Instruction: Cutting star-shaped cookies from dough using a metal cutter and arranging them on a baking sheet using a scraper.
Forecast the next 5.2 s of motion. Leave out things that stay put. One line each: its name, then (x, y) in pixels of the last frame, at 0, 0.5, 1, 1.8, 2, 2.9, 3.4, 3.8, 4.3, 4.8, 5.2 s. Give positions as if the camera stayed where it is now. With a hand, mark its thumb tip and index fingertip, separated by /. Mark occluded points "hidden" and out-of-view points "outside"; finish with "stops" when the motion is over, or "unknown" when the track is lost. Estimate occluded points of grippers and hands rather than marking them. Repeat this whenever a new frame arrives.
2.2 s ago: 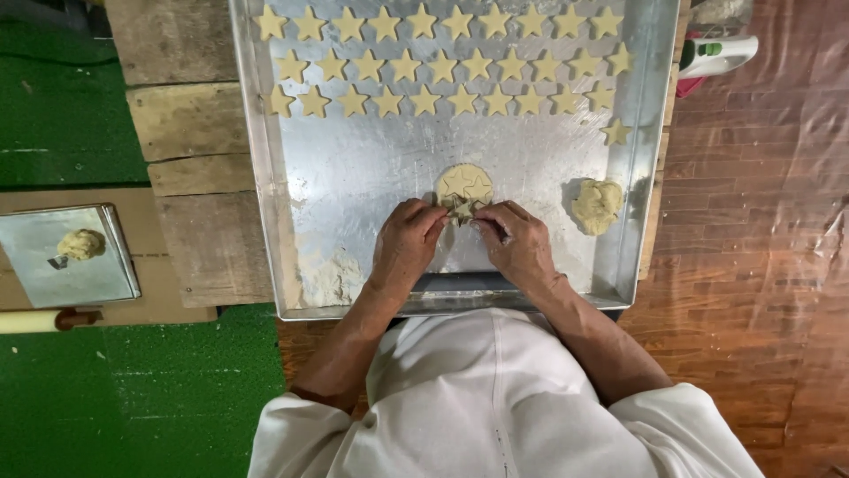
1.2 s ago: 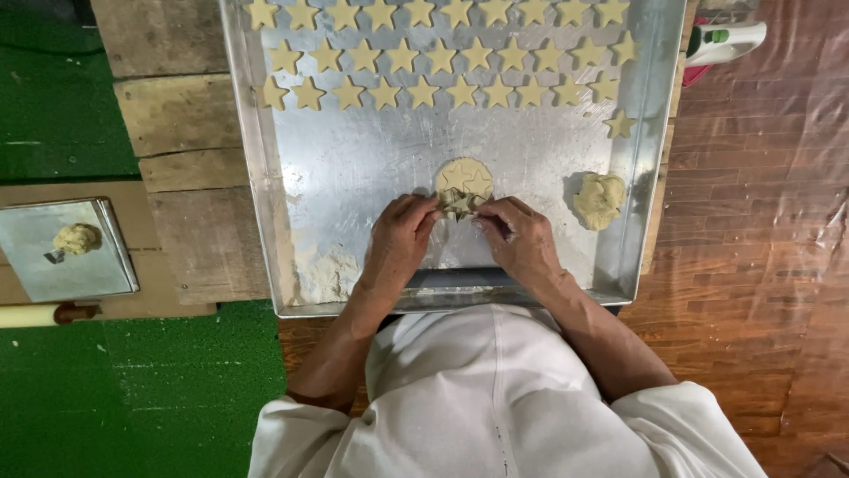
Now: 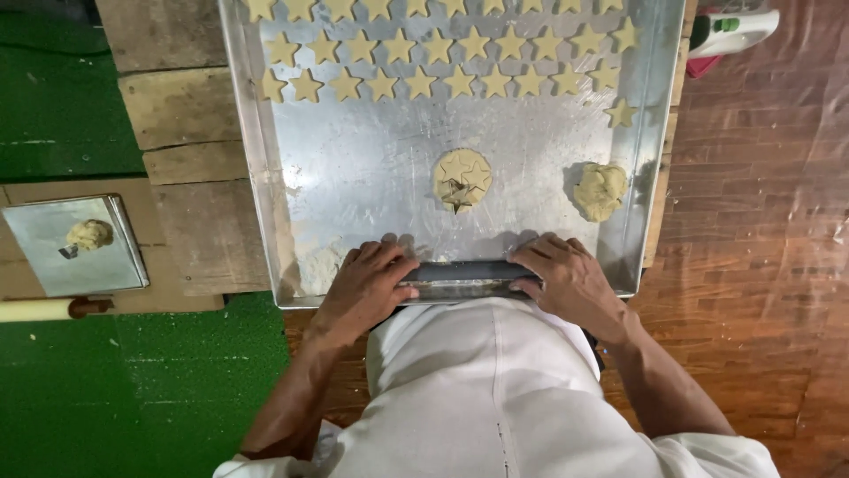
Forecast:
metal star cutter: (458, 195) (458, 195) (458, 195) (458, 195) (458, 195) (458, 195) (455, 201) (448, 206) (532, 232) (526, 239) (526, 239)
dark gray rolling pin: (464, 271) (460, 219) (460, 197) (462, 183) (459, 197) (461, 248) (467, 322) (455, 316) (476, 326) stops
left hand: (419, 291)/(416, 268) (406, 231)/(405, 210) (410, 214)/(400, 191) (416, 188)/(397, 185) (418, 207)/(401, 192) (411, 217)/(404, 197) (420, 264)/(417, 249) (417, 258)/(415, 246) (422, 238)/(420, 236) (424, 168)/(435, 159) (460, 162)/(463, 153)
right hand: (512, 280)/(514, 261) (515, 232)/(517, 217) (516, 205)/(515, 200) (520, 182)/(510, 175) (514, 204)/(515, 195) (517, 225)/(511, 212) (466, 212)/(463, 190) (456, 214)/(449, 198) (546, 237)/(538, 212) (478, 164)/(467, 155) (470, 170)/(464, 170)

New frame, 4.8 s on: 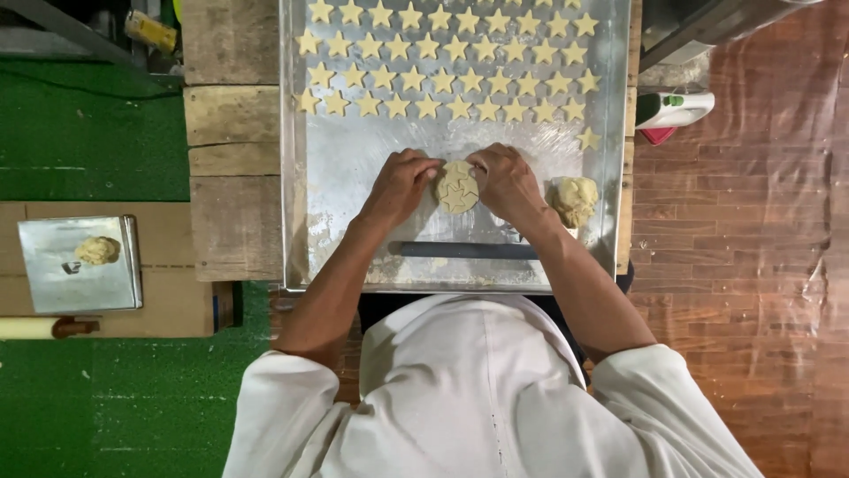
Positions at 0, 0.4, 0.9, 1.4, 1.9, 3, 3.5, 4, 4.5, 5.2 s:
long dough scrap strip: (456, 165) (462, 172) (463, 178) (441, 203) (434, 191) (437, 230) (445, 242) hidden hidden (443, 254)
short dough scrap piece: hidden hidden hidden hidden hidden (465, 206) (465, 206) (467, 207) (469, 212) (477, 229)
left hand: (432, 169)/(441, 165) (461, 169)/(464, 162) (461, 175)/(459, 178) (427, 204)/(429, 203) (438, 203)/(436, 185) (442, 240)/(447, 227) (454, 236)/(452, 220) (451, 236)/(449, 230) (450, 237)/(449, 230) (452, 239)/(455, 241)
right hand: (477, 169)/(467, 162) (470, 171)/(465, 170) (492, 171)/(486, 166) (495, 178)/(487, 173) (497, 191)/(488, 180) (494, 216)/(483, 207) (483, 208)/(483, 206) (483, 213)/(483, 208) (479, 224)/(481, 215) (491, 224)/(488, 219)

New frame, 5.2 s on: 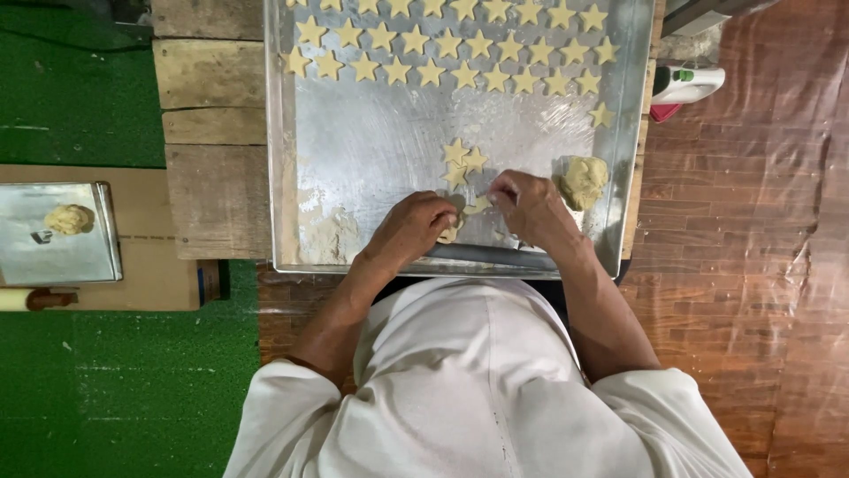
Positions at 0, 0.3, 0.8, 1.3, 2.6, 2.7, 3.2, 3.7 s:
left hand: (451, 217)/(454, 219) (445, 209)/(451, 206) (444, 202)/(449, 198) (443, 199)/(449, 196) (441, 194)/(447, 192) (442, 192)/(449, 191) (443, 194)/(449, 189) (448, 182)/(450, 170)
right hand: (494, 201)/(491, 196) (497, 166)/(488, 147) (484, 156)/(471, 140) (464, 154)/(450, 147) (487, 154)/(487, 148) (509, 148)/(509, 142) (468, 152)/(460, 140) (477, 153)/(470, 136)

